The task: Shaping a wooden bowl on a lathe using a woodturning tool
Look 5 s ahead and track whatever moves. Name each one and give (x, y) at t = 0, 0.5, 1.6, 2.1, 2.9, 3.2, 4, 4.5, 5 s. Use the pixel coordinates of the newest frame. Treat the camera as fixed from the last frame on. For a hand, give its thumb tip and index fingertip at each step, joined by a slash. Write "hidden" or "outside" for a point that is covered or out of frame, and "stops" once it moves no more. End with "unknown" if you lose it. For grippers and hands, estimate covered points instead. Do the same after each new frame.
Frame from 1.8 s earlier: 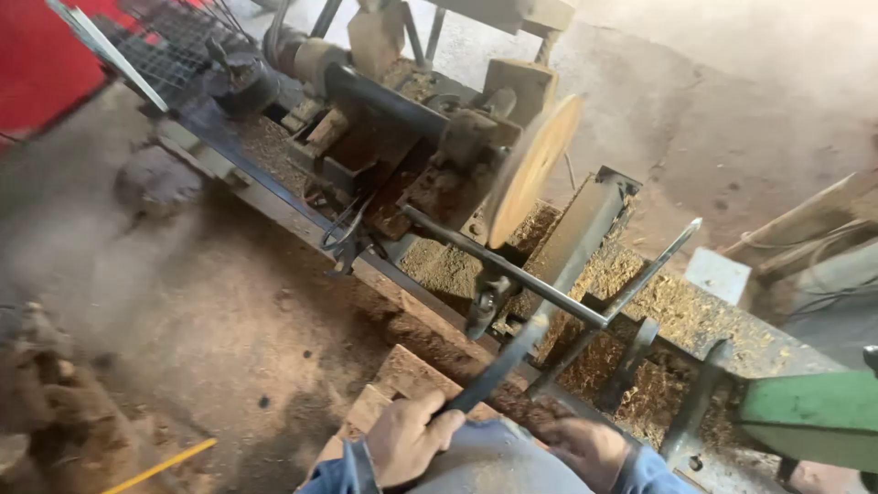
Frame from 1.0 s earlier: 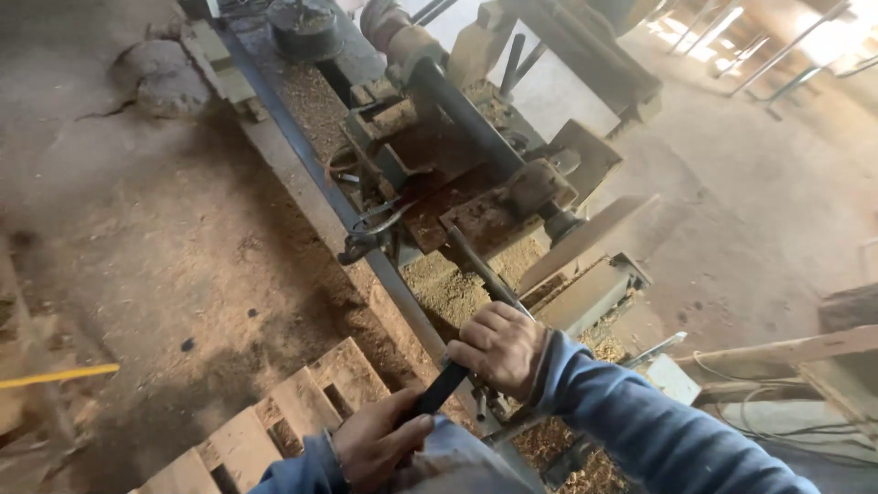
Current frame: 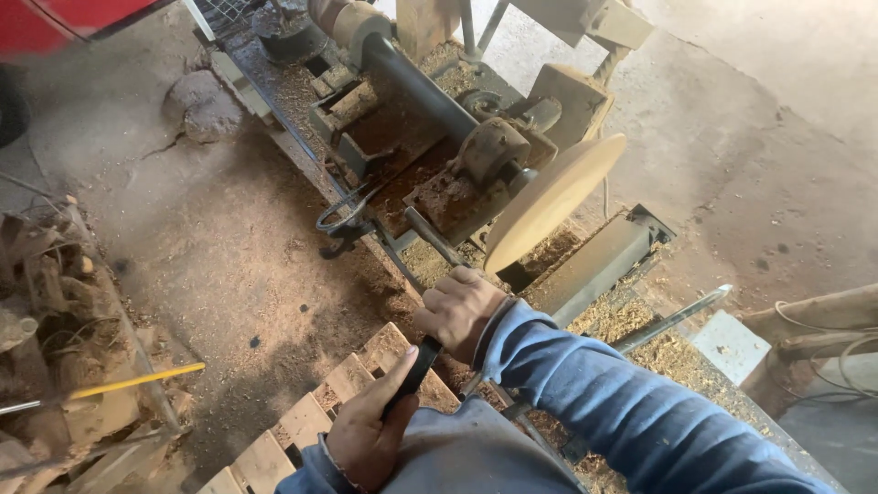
right hand: (408, 330)/(441, 329) (416, 315)/(446, 326) (417, 316)/(449, 326) (405, 316)/(449, 323) (427, 312)/(448, 324) (404, 333)/(449, 323) (407, 327)/(446, 321) (405, 325)/(436, 334) (430, 313)/(440, 333)

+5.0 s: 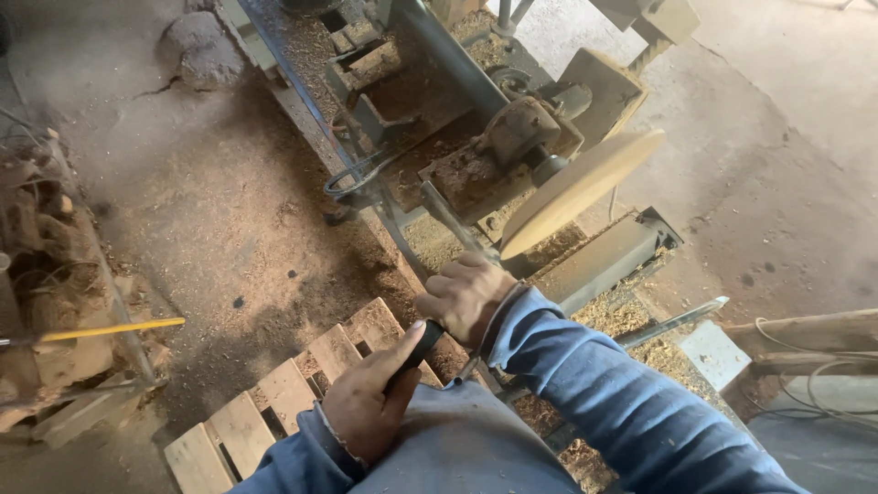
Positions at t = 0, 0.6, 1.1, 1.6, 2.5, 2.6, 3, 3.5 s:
right hand: (439, 292)/(447, 313) (435, 299)/(447, 310) (441, 301)/(441, 306) (437, 296)/(449, 312) (446, 286)/(446, 312) (424, 302)/(442, 313) (428, 297)/(442, 311) (434, 293)/(444, 314)

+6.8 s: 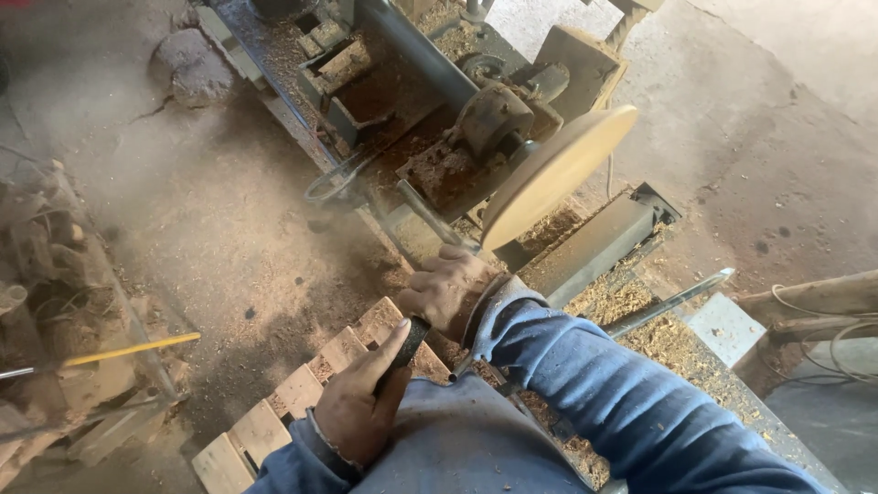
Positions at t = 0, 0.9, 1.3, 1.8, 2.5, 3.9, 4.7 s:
right hand: (396, 285)/(425, 308) (411, 296)/(429, 308) (459, 256)/(463, 276) (471, 242)/(473, 265) (483, 239)/(475, 256) (466, 251)/(472, 261) (485, 254)/(470, 254)

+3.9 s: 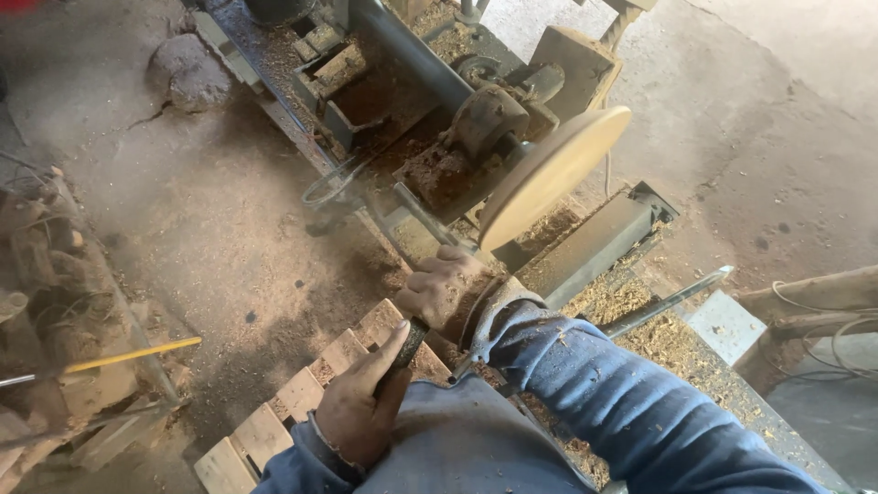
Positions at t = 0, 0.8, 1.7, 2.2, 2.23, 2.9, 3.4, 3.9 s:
left hand: (405, 373)/(403, 323) (402, 377)/(402, 327) (402, 379)/(404, 329) (401, 376)/(404, 329) (401, 376)/(404, 328) (402, 377)/(402, 326) (402, 374)/(400, 325) (387, 382)/(395, 335)
right hand: (459, 259)/(465, 269) (479, 261)/(463, 262) (480, 257)/(467, 262) (485, 254)/(469, 267) (486, 253)/(470, 266) (480, 254)/(467, 263) (458, 282)/(454, 275) (394, 288)/(417, 317)

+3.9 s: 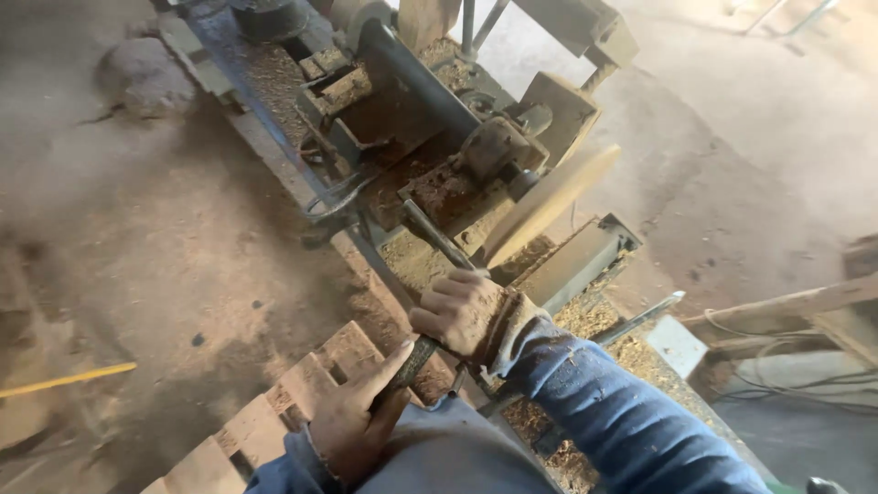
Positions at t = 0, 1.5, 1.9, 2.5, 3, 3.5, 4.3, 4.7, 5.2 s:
flat black turning scraper: (420, 353) (509, 440) (596, 469) (624, 457) (631, 423) stops
thick round pointed turning tool: hidden (634, 466) (634, 466) (634, 466) (652, 474) (617, 472) (638, 380) (462, 298) (391, 357)
left hand: (402, 392)/(408, 345) (442, 432)/(484, 406) outside/(569, 447) (519, 459)/(538, 429) (512, 449)/(533, 420) (534, 455)/(552, 432) outside/(630, 415) (440, 415)/(453, 394) (362, 397)/(368, 390)
right hand: (413, 299)/(434, 326) (504, 464)/(485, 434) (596, 465)/(577, 478) (634, 438)/(629, 458) (632, 488)/outside outside outside (454, 491)/(453, 453) (373, 309)/(379, 307)

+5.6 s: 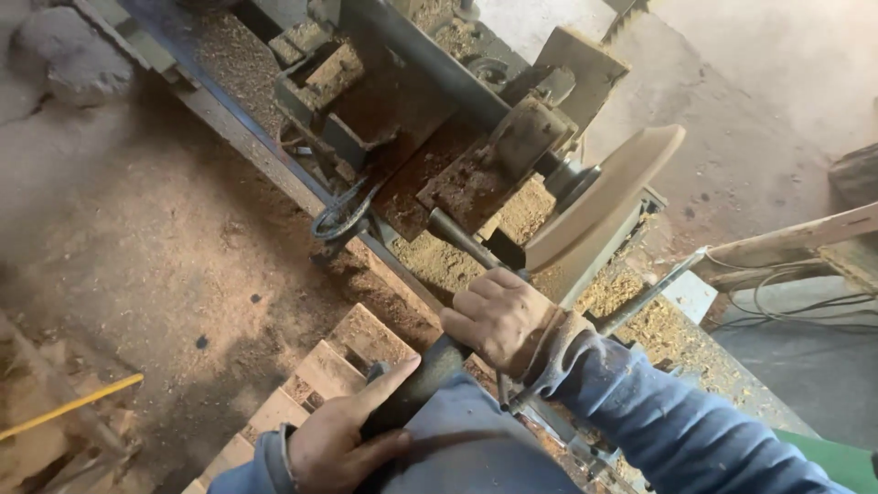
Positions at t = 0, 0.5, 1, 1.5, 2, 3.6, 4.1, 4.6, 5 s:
thick round pointed turning tool: (442, 360) (517, 378) (529, 365) (536, 358) (532, 351) (524, 343) (550, 347) (531, 352) (533, 359)
right hand: (451, 300)/(462, 331) (471, 304)/(474, 331) (475, 296)/(472, 324) (468, 297)/(476, 327) (466, 296)/(480, 324) (486, 295)/(496, 299) (519, 288)/(534, 290) (479, 295)/(481, 326) (466, 300)/(486, 328)

